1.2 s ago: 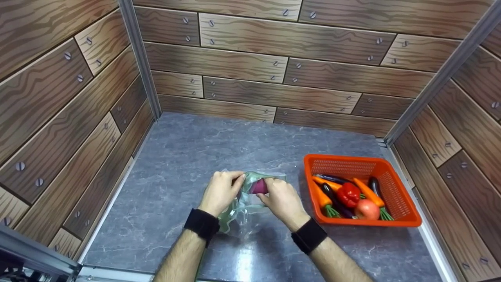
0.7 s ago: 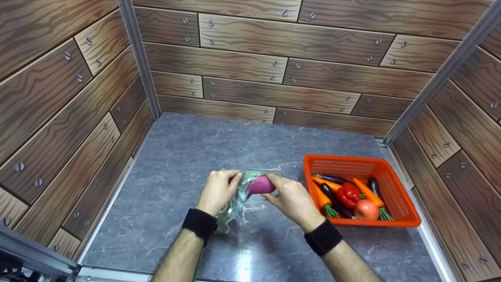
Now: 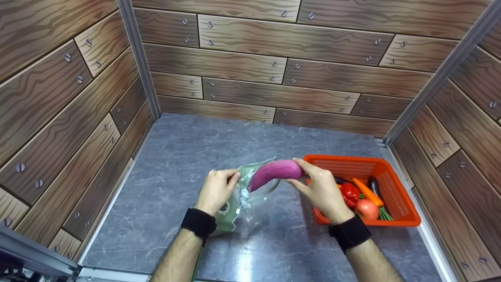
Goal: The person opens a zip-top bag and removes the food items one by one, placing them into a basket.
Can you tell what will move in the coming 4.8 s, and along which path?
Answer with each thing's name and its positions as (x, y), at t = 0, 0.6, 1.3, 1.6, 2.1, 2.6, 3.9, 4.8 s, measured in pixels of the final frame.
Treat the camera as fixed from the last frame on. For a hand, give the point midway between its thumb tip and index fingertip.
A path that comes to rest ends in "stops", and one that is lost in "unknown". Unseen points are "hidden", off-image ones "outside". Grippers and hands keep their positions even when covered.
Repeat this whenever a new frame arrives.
long pinkish-purple eggplant: (275, 170) (307, 158) (339, 159) (346, 162) (346, 171) (343, 174) stops
right hand: (297, 173) (330, 164) (359, 165) (367, 169) (366, 177) (365, 184) (339, 165) (300, 169)

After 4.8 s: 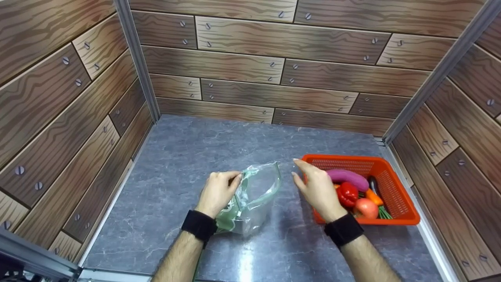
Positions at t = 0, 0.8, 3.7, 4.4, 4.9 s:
clear zip-top bag with green print: (249, 202) (249, 202) (251, 211) (236, 197) (228, 191)
round yellow fruit: hidden hidden (250, 207) (265, 194) (289, 182)
left hand: (250, 178) (253, 178) (233, 198) (212, 189) (202, 188)
right hand: (299, 169) (271, 183) (258, 208) (274, 198) (298, 184)

